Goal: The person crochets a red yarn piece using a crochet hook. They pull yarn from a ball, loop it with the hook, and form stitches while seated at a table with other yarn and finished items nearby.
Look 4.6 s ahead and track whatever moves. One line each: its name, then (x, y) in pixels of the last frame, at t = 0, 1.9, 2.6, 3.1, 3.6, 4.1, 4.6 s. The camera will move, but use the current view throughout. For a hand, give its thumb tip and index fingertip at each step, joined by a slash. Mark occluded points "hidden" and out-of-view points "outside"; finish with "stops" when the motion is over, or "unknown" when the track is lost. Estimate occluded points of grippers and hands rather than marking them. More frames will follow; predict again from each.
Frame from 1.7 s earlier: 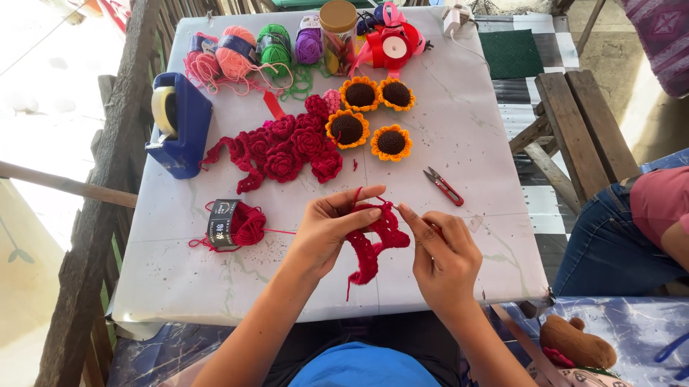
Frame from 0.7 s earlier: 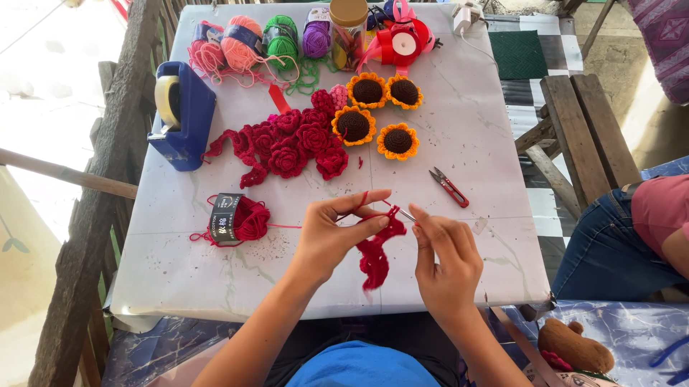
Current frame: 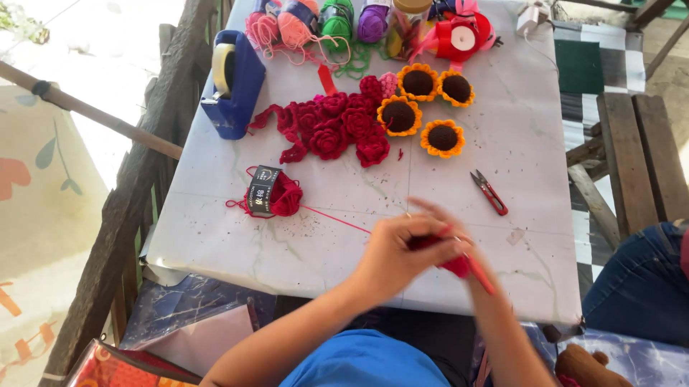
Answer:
red crochet piece: (444, 254) (237, 243) (286, 293) (310, 295) (311, 307) (305, 298) (259, 272)
crochet hook with red handle: (477, 269) (282, 249) (330, 303) (346, 307) (348, 319) (343, 308) (300, 279)
red yarn ball: (281, 195) (281, 195) (362, 204) (305, 195) stops
left hand: (470, 251)/(466, 238) (230, 226)/(233, 221) (292, 275)/(297, 277) (314, 281)/(318, 284) (318, 292)/(320, 294) (310, 281)/(314, 284) (244, 256)/(253, 258)
right hand: (428, 228)/(418, 203) (672, 249)/(683, 242) (393, 201)/(394, 186) (340, 198)/(337, 192) (327, 207)/(321, 182) (331, 201)/(338, 176) (475, 246)/(475, 232)

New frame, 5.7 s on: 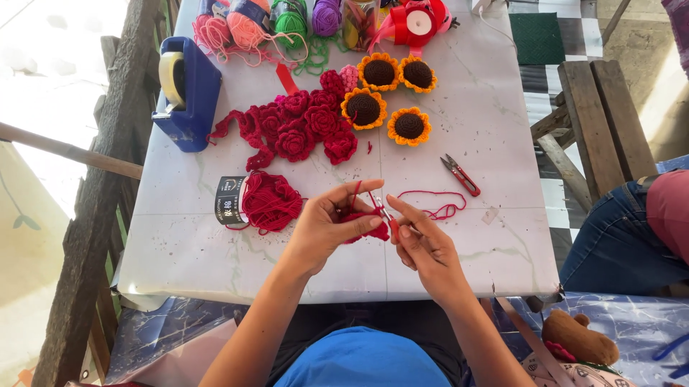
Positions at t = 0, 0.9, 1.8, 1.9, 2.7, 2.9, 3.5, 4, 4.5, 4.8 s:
red crochet piece: (368, 227) (371, 244) (370, 225) (391, 221) (383, 220) (368, 227) (371, 216) (382, 209) (370, 212) (374, 209)
crochet hook with red handle: (392, 225) (403, 221) (411, 226) (415, 224) (419, 238) (419, 217) (407, 212) (401, 206) (409, 215) (405, 215)
left hand: (383, 226)/(375, 184) (379, 215)/(377, 186) (400, 223)/(396, 190) (396, 220)/(398, 218) (394, 220)/(396, 213) (384, 216)/(381, 173) (378, 201)/(380, 157) (386, 202)/(392, 161) (392, 211)/(376, 143) (402, 214)/(401, 167)
right hand: (405, 229)/(393, 200) (408, 228)/(397, 208) (413, 228)/(399, 208) (406, 224)/(397, 209) (418, 215)/(407, 194) (421, 218)/(416, 196) (413, 212)/(395, 203) (411, 213)/(398, 193) (411, 219)/(399, 199) (405, 206)/(408, 197)

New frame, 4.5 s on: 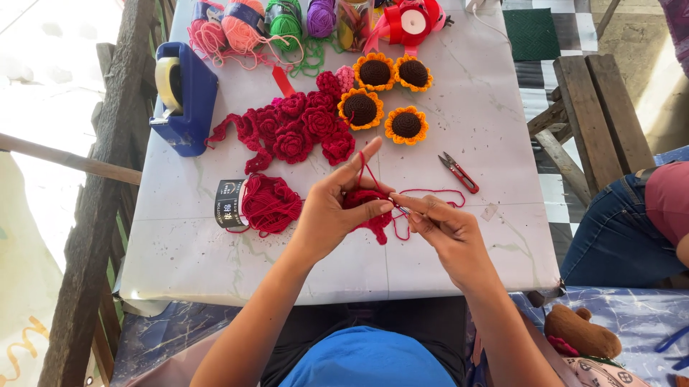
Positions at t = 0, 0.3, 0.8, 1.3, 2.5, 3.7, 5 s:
crochet hook with red handle: (409, 213) (405, 213) (417, 215) (423, 215) (418, 212) (410, 201) (413, 215)
left hand: (392, 209)/(374, 142) (402, 212)/(399, 165) (390, 210)/(385, 217) (381, 207)/(383, 180) (378, 196)/(381, 176) (371, 202)/(371, 171) (386, 207)/(390, 182)
right hand: (411, 216)/(399, 197) (405, 204)/(407, 195) (407, 209)/(392, 188) (417, 215)/(403, 193) (415, 210)/(399, 190) (412, 202)/(402, 181) (402, 213)/(402, 210)

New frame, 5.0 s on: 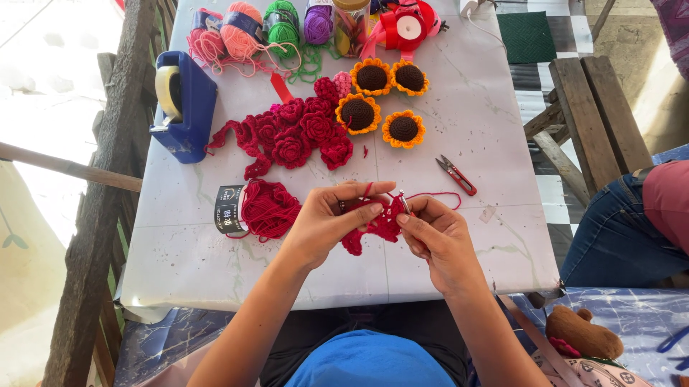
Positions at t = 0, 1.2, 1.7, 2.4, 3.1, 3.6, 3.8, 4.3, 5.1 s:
crochet hook with red handle: (410, 217) (412, 211) (407, 216) (412, 216) (406, 204) (400, 204) (402, 203) (412, 219) (410, 213)
left hand: (383, 210)/(387, 185) (368, 191)/(370, 175) (383, 208)/(388, 213) (383, 221)/(389, 189) (384, 205)/(383, 178) (393, 207)/(392, 176) (382, 192)/(379, 193) (387, 197)/(380, 217) (388, 202)/(401, 206)
right hand: (400, 216)/(399, 212) (408, 210)/(391, 195) (400, 206)/(395, 199) (415, 214)/(402, 205) (408, 207)/(401, 187) (404, 205)/(401, 204) (414, 203)/(395, 193) (406, 193)/(403, 188) (410, 191)/(398, 178)

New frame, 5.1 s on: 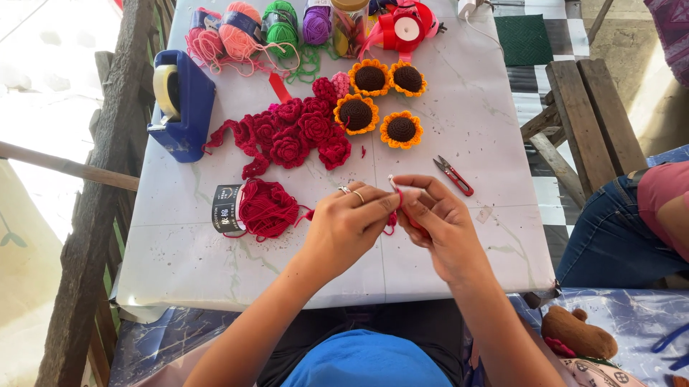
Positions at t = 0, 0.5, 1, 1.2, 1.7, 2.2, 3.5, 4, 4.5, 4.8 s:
red crochet piece: (389, 219) (376, 213) (378, 215) (378, 212) (388, 223) (389, 229) (390, 214) (378, 213) (370, 222) (394, 225)
crochet hook with red handle: (409, 215) (436, 214) (421, 214) (432, 218) (416, 218) (412, 220) (408, 208) (434, 223) (420, 214) (417, 232)
left hand: (388, 203)/(401, 208) (382, 204)/(380, 174) (386, 210)/(385, 175) (386, 208)/(383, 176) (399, 218)/(393, 171) (393, 220)/(402, 208) (398, 207)/(398, 179) (395, 212)/(392, 181) (380, 204)/(376, 178) (394, 216)/(393, 229)
right hand: (410, 193)/(397, 180) (421, 202)/(413, 182) (418, 209)/(405, 195) (416, 211)/(405, 197) (423, 212)/(404, 194) (413, 220)/(404, 195) (411, 211)/(404, 200) (417, 215)/(398, 196) (425, 212)/(404, 197) (413, 213)/(401, 196)

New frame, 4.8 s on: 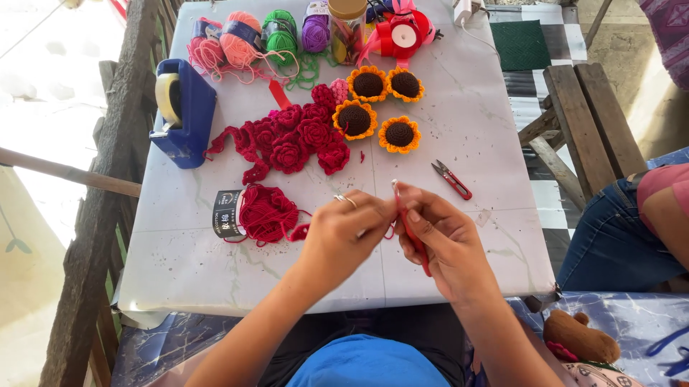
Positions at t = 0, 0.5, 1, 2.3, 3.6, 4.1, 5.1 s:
red crochet piece: (390, 226) (386, 229) (378, 215) (382, 218) (374, 225) (386, 221) (364, 206)
crochet hook with red handle: (413, 232) (409, 218) (438, 218) (421, 219) (428, 219) (415, 224) (409, 211)
left hand: (390, 216)/(389, 230) (391, 218)/(405, 216) (387, 208)/(386, 180) (386, 208)/(382, 213) (388, 219)/(386, 171) (386, 214)/(385, 218) (375, 201)/(373, 175)
right hand: (409, 214)/(397, 197) (407, 219)/(389, 211) (426, 212)/(398, 206) (410, 212)/(392, 191) (414, 211)/(424, 182) (414, 208)/(401, 190) (409, 214)/(394, 192)

